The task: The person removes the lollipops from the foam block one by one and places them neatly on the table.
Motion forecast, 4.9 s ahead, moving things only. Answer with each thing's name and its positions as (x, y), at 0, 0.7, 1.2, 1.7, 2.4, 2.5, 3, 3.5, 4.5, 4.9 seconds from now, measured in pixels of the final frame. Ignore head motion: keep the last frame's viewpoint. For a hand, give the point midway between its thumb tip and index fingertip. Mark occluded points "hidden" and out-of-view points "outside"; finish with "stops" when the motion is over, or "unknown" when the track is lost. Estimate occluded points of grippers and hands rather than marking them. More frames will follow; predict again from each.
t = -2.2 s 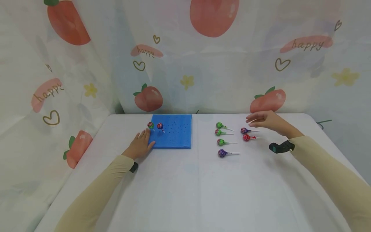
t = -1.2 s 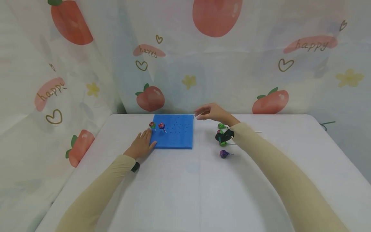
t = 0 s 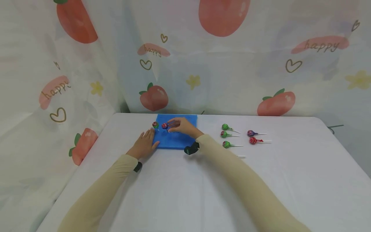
purple lollipop: (165, 126) (165, 126) (165, 125) (166, 121) (183, 118) (185, 118) (198, 116) (214, 116) (242, 125) (251, 133)
right hand: (174, 127) (173, 129) (172, 127) (174, 124) (193, 120) (195, 119) (208, 118) (224, 117) (252, 124) (261, 132)

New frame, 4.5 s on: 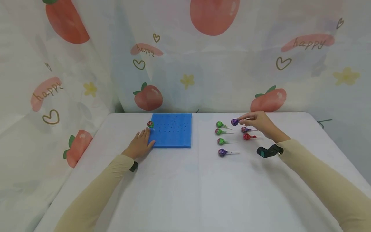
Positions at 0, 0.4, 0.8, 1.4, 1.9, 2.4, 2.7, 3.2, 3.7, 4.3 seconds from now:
purple lollipop: (235, 122) (244, 130) (248, 137) (249, 143) stops
right hand: (245, 121) (254, 128) (258, 135) (260, 141) (259, 142) (266, 142) (269, 142) (271, 139) (263, 130) (230, 118)

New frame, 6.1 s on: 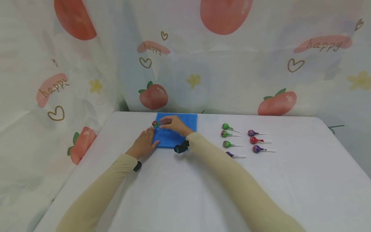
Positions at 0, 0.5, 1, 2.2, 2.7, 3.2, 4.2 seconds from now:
green lollipop: (155, 124) (155, 124) (155, 124) (164, 120) (172, 126) (184, 134) (224, 136)
right hand: (166, 124) (164, 126) (163, 126) (173, 124) (181, 130) (194, 137) (236, 136)

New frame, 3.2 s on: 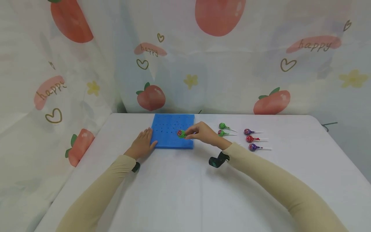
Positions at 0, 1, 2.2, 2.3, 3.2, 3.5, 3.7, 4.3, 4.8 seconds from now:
green lollipop: (181, 134) (221, 135) (254, 154) (254, 154) (256, 158) stops
right hand: (192, 137) (232, 134) (266, 152) (265, 153) (272, 156) (273, 157) (272, 158) (276, 158) (277, 154)

